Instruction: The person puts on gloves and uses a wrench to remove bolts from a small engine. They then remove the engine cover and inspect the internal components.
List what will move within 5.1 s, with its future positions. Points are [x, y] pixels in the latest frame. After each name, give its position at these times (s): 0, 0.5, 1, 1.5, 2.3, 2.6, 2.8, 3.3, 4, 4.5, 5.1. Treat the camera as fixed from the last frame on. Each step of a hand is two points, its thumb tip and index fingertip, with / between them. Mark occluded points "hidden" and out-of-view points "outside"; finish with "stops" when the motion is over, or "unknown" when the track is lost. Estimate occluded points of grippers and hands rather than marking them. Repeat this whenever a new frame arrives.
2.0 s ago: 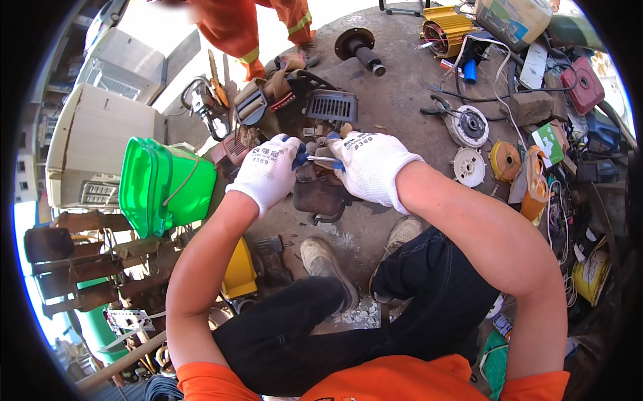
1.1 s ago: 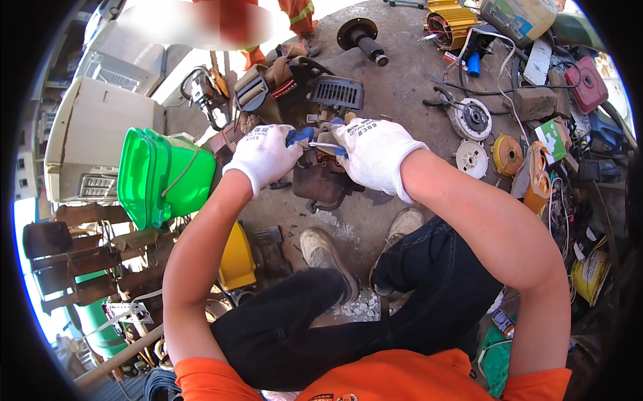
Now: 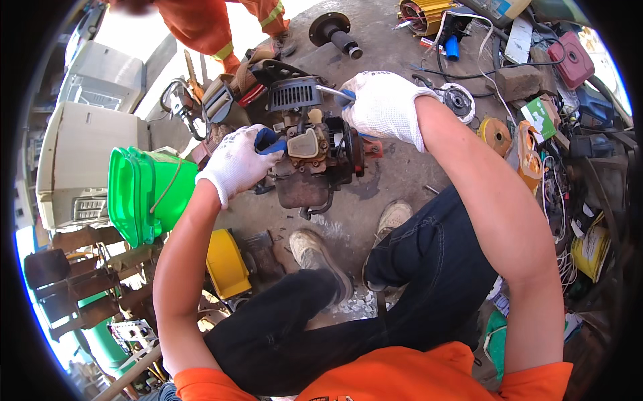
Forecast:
small engine with backpack frame: [306, 148] [304, 145] [313, 142] [313, 141] [301, 143] [301, 144] [302, 143] [299, 145] [298, 146] [298, 149] [294, 152]
metal socket wrench: [335, 92] [328, 134] [336, 161] [323, 126] [314, 129] [315, 140] [311, 140] [305, 155] [308, 156] stops
left hand: [276, 151]/[269, 140] [276, 153]/[267, 138] [320, 169]/[299, 115] [314, 164]/[307, 117] [272, 144]/[266, 139] [281, 157]/[284, 136] [276, 147]/[263, 136] [277, 149]/[282, 134] [286, 152]/[281, 134] [277, 156]/[272, 144] [293, 214]/[301, 207]
right hand: [347, 116]/[353, 109] [347, 134]/[340, 128] [349, 142]/[347, 141] [343, 123]/[339, 114] [319, 133]/[319, 118] [324, 144]/[314, 121] [319, 144]/[324, 129] [318, 155]/[323, 146] [322, 152]/[323, 143] [318, 158]/[314, 142] [320, 150]/[318, 140]

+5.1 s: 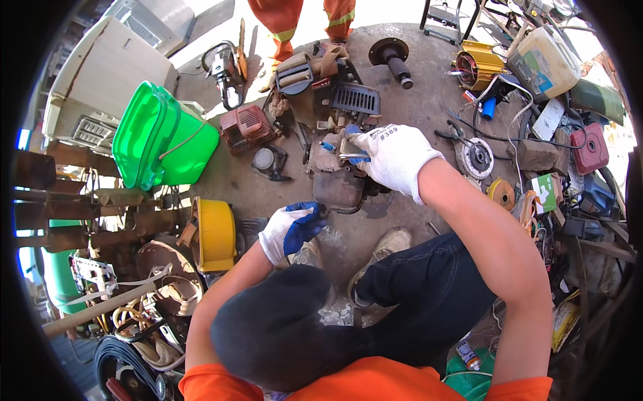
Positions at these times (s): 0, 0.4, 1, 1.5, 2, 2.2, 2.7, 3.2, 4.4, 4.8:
small engine with backpack frame: [342, 150] [345, 149] [352, 149] [349, 152] [345, 148] [349, 146] [340, 152] [332, 141] [321, 153] [321, 153]
metal socket wrench: [355, 155] [349, 151] [344, 152] [350, 157] [347, 169] [359, 160] [370, 155] [405, 157] [420, 148] hidden
red plastic engine cover: [245, 127] [245, 127] [245, 127] [245, 127] [245, 127] [245, 127] [245, 127] [245, 127] [222, 139] [232, 181]
left hand: [310, 209]/[318, 205] [307, 156]/[306, 139] [325, 119]/[325, 112] [330, 123]/[332, 123] [331, 123]/[330, 127] [333, 128]/[333, 135] [245, 131]/[260, 133] [271, 161]/[251, 156] [214, 160]/[216, 159] [201, 171]/[210, 164]
right hand: [366, 157]/[364, 148] [363, 156]/[367, 150] [364, 162]/[371, 155] [366, 161]/[372, 155] [356, 183]/[363, 143] [364, 174]/[362, 140] [363, 170]/[364, 138] [391, 161]/[376, 133] [392, 155]/[369, 133] [441, 202]/[440, 197]

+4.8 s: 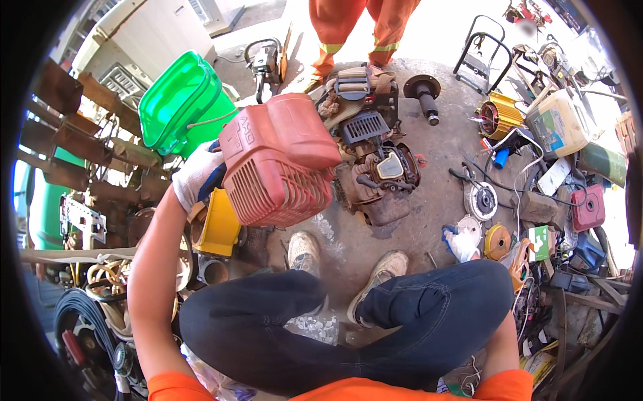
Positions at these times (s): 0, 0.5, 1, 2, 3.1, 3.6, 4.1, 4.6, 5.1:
small engine with backpack frame: [375, 167] [375, 167] [375, 167] [377, 160] [392, 156] [397, 165] [386, 156] [368, 142] [365, 154]
red plastic engine cover: [279, 160] [392, 193] [400, 191] [418, 175] [478, 183] [472, 189] [446, 186] [403, 170] [395, 179]
left hand: [239, 148]/[247, 144] [338, 154]/[325, 160] [370, 168]/[360, 150] [346, 178]/[345, 165] [397, 181]/[398, 139] [401, 175]/[404, 146] [395, 172]/[392, 160] [320, 151]/[318, 141] [341, 160]/[341, 145]
right hand: [444, 235]/[443, 231] [494, 181]/[484, 158] [410, 188]/[418, 145] [465, 197]/[474, 146] [506, 188]/[507, 153] [498, 172]/[499, 156] [467, 171]/[473, 161] [424, 161]/[445, 135] [433, 171]/[451, 131]

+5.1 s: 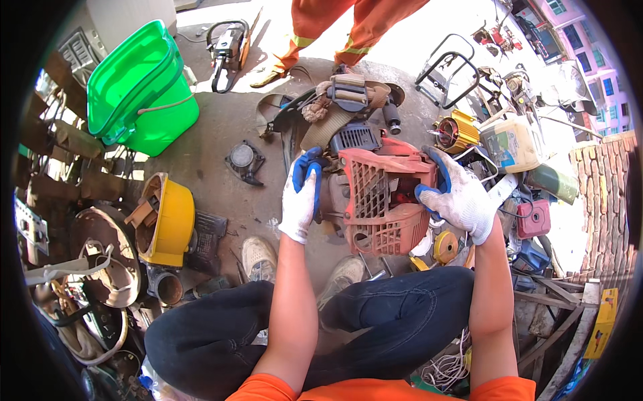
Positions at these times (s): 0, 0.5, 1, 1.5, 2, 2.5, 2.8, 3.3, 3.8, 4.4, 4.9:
small engine with backpack frame: [347, 165] [353, 179] [354, 184] [356, 184] [354, 184] [350, 170] stops
red plastic engine cover: [387, 198] [390, 196] [380, 196] [375, 196] [368, 203] [373, 200] [372, 205] [369, 198] [367, 194] [367, 198] [363, 199]
left hand: [316, 167]/[315, 151] [318, 185]/[314, 175] [315, 190]/[311, 180] [313, 190]/[309, 182] [320, 185]/[312, 176] [323, 189]/[317, 180] [318, 188]/[319, 179] [317, 190]/[314, 181] [318, 180]/[316, 171] [316, 179]/[314, 170] [298, 186]/[310, 173]
right hand: [420, 193]/[436, 154] [419, 204]/[415, 147] [405, 210]/[403, 147] [400, 201]/[400, 145] [387, 200]/[387, 152] [400, 199]/[415, 146] [384, 198]/[405, 154] [378, 199]/[409, 161] [380, 183]/[409, 147] [385, 183]/[409, 143] [384, 188]/[400, 147]

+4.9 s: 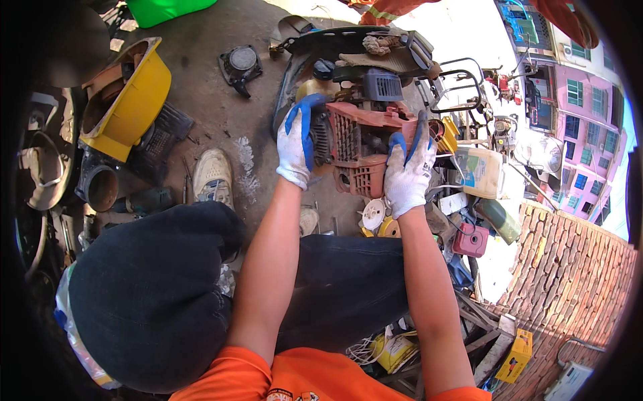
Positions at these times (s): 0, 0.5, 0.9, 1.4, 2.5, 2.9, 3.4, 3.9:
left hand: [306, 107]/[320, 101] [318, 118]/[324, 108] [324, 110]/[327, 105] [319, 114]/[323, 113] [318, 127]/[326, 110] [355, 160]/[322, 108] [360, 145]/[310, 103] [355, 143]/[309, 106]
right hand: [393, 147]/[427, 118] [367, 152]/[410, 105] [393, 150]/[413, 109] [407, 123]/[405, 108] [364, 136]/[409, 108] [363, 138]/[408, 105] [420, 124]/[448, 109] [410, 101]/[420, 97]

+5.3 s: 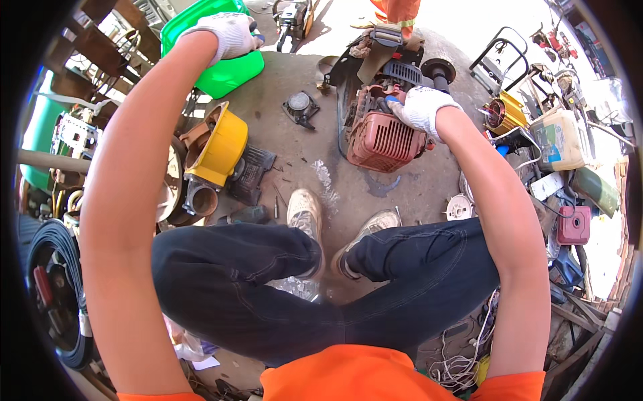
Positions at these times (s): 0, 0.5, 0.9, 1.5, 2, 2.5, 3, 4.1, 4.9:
red plastic engine cover: [387, 130] [382, 134] [385, 132] [385, 131] [382, 126] [381, 125] [379, 126] [400, 135] [384, 132]
gray recoil starter: [300, 107] [300, 107] [302, 108] [331, 121] [338, 121] [343, 124] [343, 123] [356, 121] [348, 123]
left hand: [264, 54]/[252, 44] [300, 120]/[300, 97] [294, 119]/[304, 97] [328, 136]/[330, 112] [337, 135]/[335, 111] [336, 145]/[335, 113] [337, 110]/[340, 110] [358, 104]/[356, 103] [348, 109]/[349, 106]
right hand: [389, 104]/[403, 108] [408, 132]/[425, 93] [416, 127]/[421, 93] [416, 129]/[417, 89] [408, 131]/[414, 86] [404, 127]/[416, 87] [402, 127]/[416, 89] [424, 115]/[434, 88] [408, 119]/[418, 89]

